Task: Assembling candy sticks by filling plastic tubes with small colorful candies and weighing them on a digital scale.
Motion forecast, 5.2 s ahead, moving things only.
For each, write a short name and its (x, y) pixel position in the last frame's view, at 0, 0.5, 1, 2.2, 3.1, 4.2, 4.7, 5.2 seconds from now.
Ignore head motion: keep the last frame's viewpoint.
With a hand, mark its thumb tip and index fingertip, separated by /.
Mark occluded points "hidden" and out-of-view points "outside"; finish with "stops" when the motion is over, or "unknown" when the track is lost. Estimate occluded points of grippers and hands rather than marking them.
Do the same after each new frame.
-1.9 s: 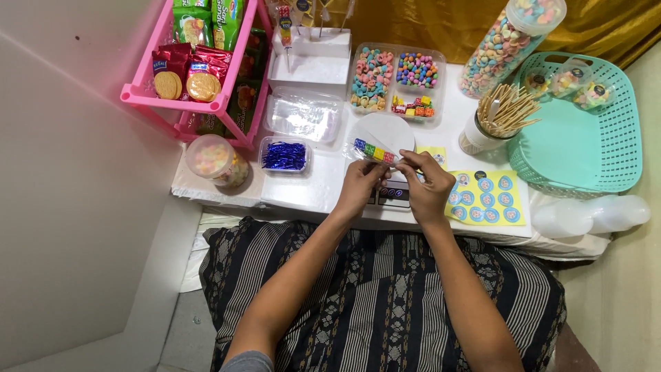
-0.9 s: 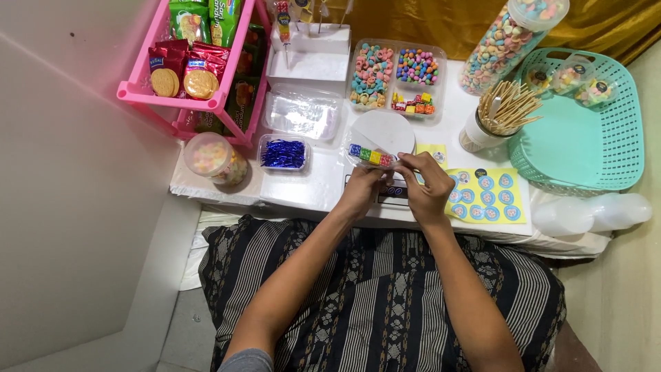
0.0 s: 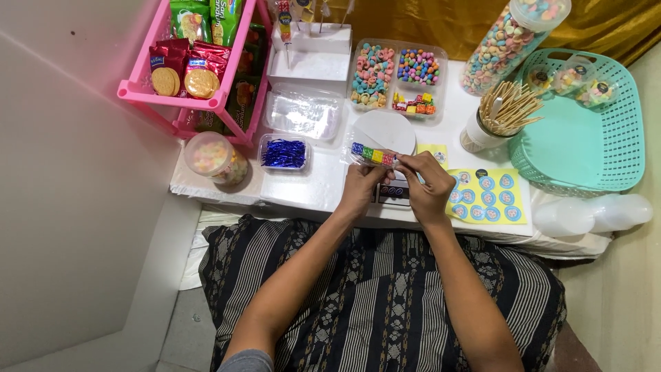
wrapped colorful candy skewer: (377, 155) (383, 152) (399, 143) (388, 148) (365, 182) (378, 166) (383, 154) (381, 166)
blue metallic twist tie: (396, 160) (397, 163) (404, 161) (399, 167) hidden (398, 181) (396, 169) (393, 177)
left hand: (389, 162)/(392, 159) (392, 165)/(395, 165) (396, 174)/(403, 172) (397, 175)/(399, 181) (367, 175)/(364, 178) (399, 187)/(409, 179) (394, 174)/(401, 188) (378, 178)/(387, 160)
right hand: (396, 161)/(397, 155) (403, 157)/(399, 158) (418, 150)/(414, 152) (406, 156)/(400, 158) (373, 180)/(370, 186) (406, 170)/(400, 178) (408, 160)/(401, 164) (405, 164)/(398, 171)

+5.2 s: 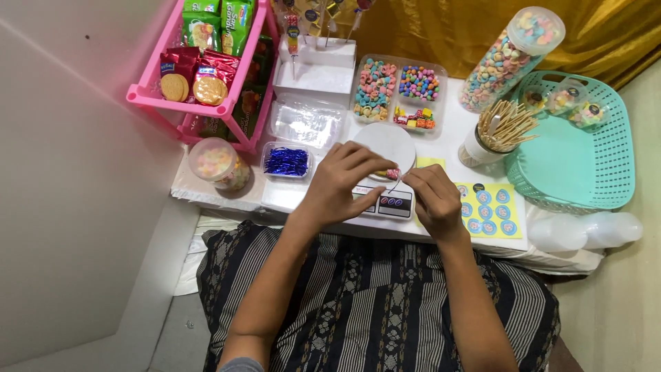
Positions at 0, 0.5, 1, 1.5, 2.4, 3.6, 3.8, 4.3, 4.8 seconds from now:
wrapped colorful candy skewer: (385, 173) (377, 184) (369, 194) (356, 195) (392, 154) (378, 176) (382, 183) (374, 186) (373, 193)
blue metallic twist tie: (397, 184) hidden hidden hidden (406, 171) hidden hidden hidden hidden
left hand: (382, 184)/(392, 167) (384, 188)/(383, 188) (368, 193)/(365, 190) (384, 206)/(385, 204) (359, 162)/(364, 176) (374, 171)/(374, 172) (375, 177)/(378, 177) (370, 171)/(374, 167) (373, 171)/(377, 170)
right hand: (409, 172)/(401, 178) (394, 180)/(388, 185) (374, 196)/(370, 199) (384, 210)/(379, 208) (413, 163)/(407, 169) (388, 176)/(384, 177) (393, 176)/(387, 180) (384, 181)/(381, 181) (389, 176)/(383, 181)

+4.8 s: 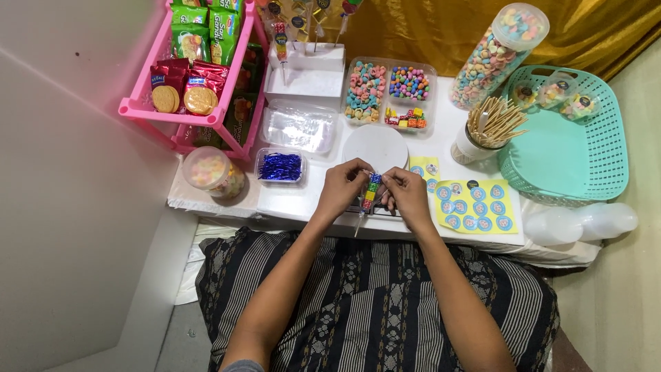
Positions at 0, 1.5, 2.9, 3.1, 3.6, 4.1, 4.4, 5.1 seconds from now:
wrapped colorful candy skewer: (370, 195) (361, 170) (369, 175) (375, 177) stops
round black sticker: (472, 184) (474, 185) (389, 173) (381, 174) stops
left hand: (368, 174)/(372, 172) (355, 164)/(359, 157) (365, 181)/(357, 164) (369, 184)/(362, 166) (373, 186)/(369, 172) (374, 186)/(370, 176) stops
right hand: (384, 178)/(379, 184) (482, 186)/(476, 180) (392, 173)/(395, 167) (384, 177)/(386, 173) (384, 180)/(387, 175) (382, 176)/(389, 168) (383, 176)/(393, 165) (384, 178)/(397, 162)

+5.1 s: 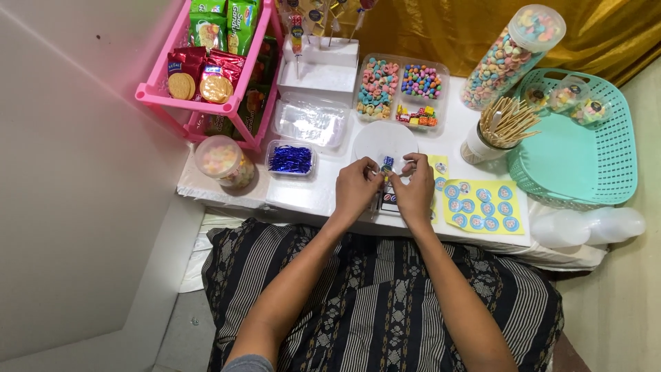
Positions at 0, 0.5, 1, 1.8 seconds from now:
wrapped colorful candy skewer: (385, 176) (385, 175) (384, 174) (384, 154)
round black sticker: (386, 170) (385, 170) (386, 169) (385, 146)
right hand: (390, 174)/(404, 158) (392, 173)/(405, 158) (400, 162)/(411, 158) (383, 179)/(379, 173)

